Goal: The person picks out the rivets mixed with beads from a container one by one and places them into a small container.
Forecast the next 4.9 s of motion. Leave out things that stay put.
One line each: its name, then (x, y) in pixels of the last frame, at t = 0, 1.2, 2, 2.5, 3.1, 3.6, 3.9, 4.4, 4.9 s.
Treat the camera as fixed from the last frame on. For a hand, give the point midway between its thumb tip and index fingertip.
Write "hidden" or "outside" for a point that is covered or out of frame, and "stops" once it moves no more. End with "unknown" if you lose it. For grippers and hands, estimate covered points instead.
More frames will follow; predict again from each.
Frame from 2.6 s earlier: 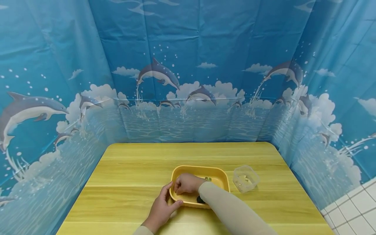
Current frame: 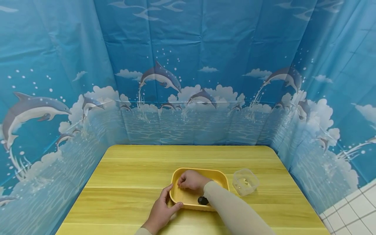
small metal rivet: (179, 187) (186, 176) (194, 171) (201, 167) (212, 165) (222, 165) (230, 166) (240, 168) (245, 170)
right hand: (185, 187) (192, 176) (199, 171) (207, 166) (217, 164) (228, 164) (235, 165) (246, 168) (251, 169)

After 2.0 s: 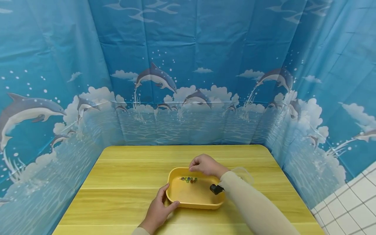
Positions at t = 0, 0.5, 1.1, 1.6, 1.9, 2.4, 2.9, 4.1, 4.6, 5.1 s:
small metal rivet: (190, 170) (197, 166) (207, 164) (218, 164) (225, 165) (235, 166) (240, 168) hidden hidden hidden
right hand: (195, 170) (202, 165) (213, 163) (223, 163) (230, 164) (240, 166) (245, 167) (236, 165) (211, 164) (190, 174)

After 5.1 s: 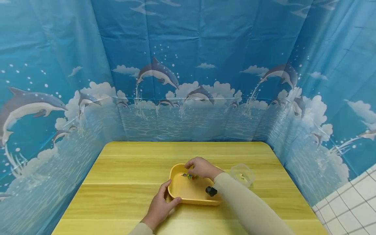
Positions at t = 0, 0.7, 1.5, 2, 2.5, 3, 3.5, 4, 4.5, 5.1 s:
right hand: (192, 170) (186, 176) (188, 178) stops

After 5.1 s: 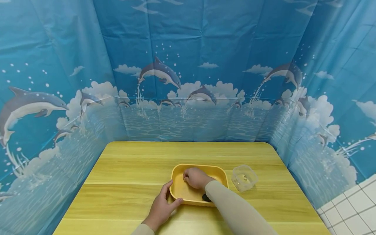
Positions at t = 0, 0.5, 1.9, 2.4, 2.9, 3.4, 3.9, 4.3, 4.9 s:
small metal rivet: hidden hidden hidden hidden hidden (184, 177) (190, 172) (200, 165) (218, 157)
right hand: (190, 180) (190, 180) (190, 179) (190, 179) (190, 179) (190, 179) (196, 172) (205, 164) (224, 157)

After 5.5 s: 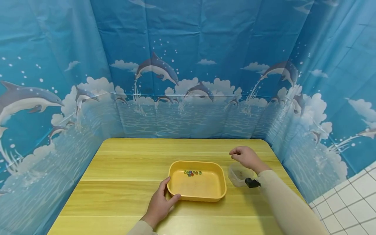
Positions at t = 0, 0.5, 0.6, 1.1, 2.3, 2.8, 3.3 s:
small metal rivet: (231, 157) (239, 163) (239, 164) (239, 165) hidden hidden hidden
right hand: (236, 155) (244, 162) (244, 163) (244, 166) stops

